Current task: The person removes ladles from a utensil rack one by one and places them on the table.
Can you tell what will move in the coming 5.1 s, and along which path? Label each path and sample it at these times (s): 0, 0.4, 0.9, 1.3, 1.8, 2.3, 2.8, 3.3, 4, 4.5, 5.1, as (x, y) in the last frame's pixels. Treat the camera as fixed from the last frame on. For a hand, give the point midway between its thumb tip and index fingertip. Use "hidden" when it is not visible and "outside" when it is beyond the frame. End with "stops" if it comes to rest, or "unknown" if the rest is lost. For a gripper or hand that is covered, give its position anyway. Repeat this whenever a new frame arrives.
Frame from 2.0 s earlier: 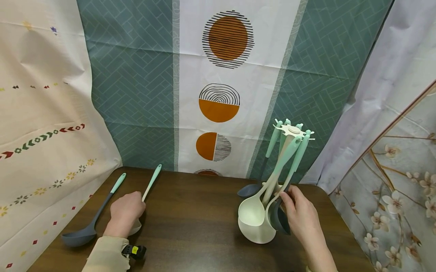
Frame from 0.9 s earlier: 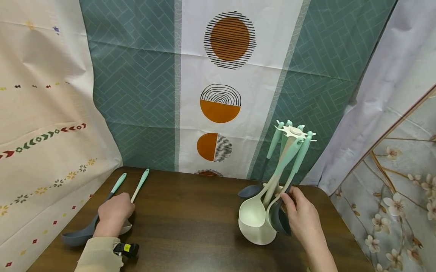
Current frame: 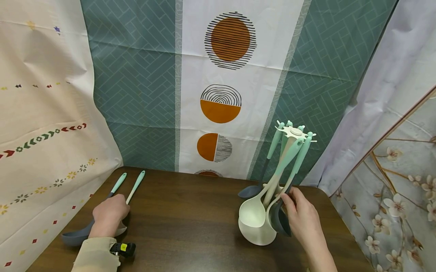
left hand: (122, 210) (119, 211) (116, 211) (116, 212) (117, 208) (122, 195) (139, 184) (157, 177) (190, 176) (208, 179) (228, 183)

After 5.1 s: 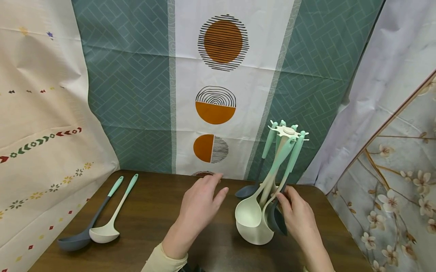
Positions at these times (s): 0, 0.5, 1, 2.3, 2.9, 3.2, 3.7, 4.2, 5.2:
white ladle with mint handle: (263, 186) (263, 186) (263, 186) (266, 189) (267, 191) stops
left hand: (223, 183) (241, 187) (253, 191) (260, 196) (263, 204) stops

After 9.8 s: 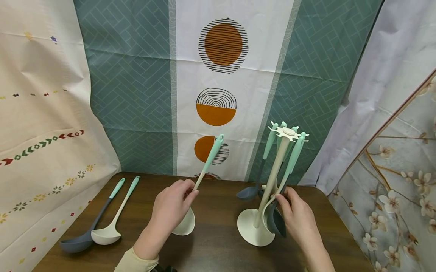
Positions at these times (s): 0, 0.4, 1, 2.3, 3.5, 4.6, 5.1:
white ladle with mint handle: (196, 187) (185, 190) (180, 193) (153, 197) (132, 206) (135, 205) (139, 204)
left hand: (193, 196) (185, 196) (177, 198) (155, 202) (140, 208) (136, 213) (135, 214)

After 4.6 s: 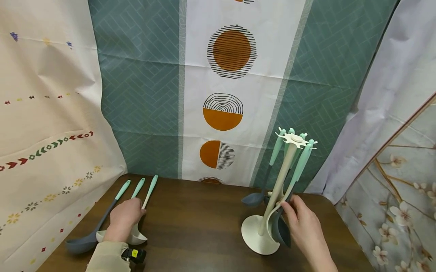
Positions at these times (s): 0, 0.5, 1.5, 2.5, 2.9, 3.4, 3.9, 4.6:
dark grey ladle with mint handle: (289, 196) (289, 196) (289, 196) (287, 198) (285, 199) (281, 199) stops
left hand: (140, 215) (140, 216) (140, 213) (147, 199) (160, 195) (178, 195) (200, 196) (226, 196)
right hand: (281, 204) (283, 204) (282, 203) (281, 208) (279, 208) (274, 207) (272, 206) (297, 191)

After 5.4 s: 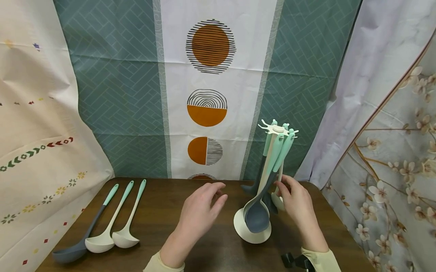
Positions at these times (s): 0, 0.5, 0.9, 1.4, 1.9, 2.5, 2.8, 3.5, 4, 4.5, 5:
dark grey ladle with mint handle: (264, 190) (260, 188) (257, 188) (254, 186) (255, 182) (256, 181) (256, 181) (253, 182) (252, 183) (250, 183) (248, 183)
white ladle with mint handle: (279, 181) (280, 186) (279, 190) (278, 192) stops
left hand: (224, 193) (223, 194) (226, 194) (237, 194) (248, 188) (253, 186) (253, 186) (251, 187) (250, 189) (250, 190) (246, 191)
right hand: (275, 182) (275, 186) (273, 192) (271, 196) stops

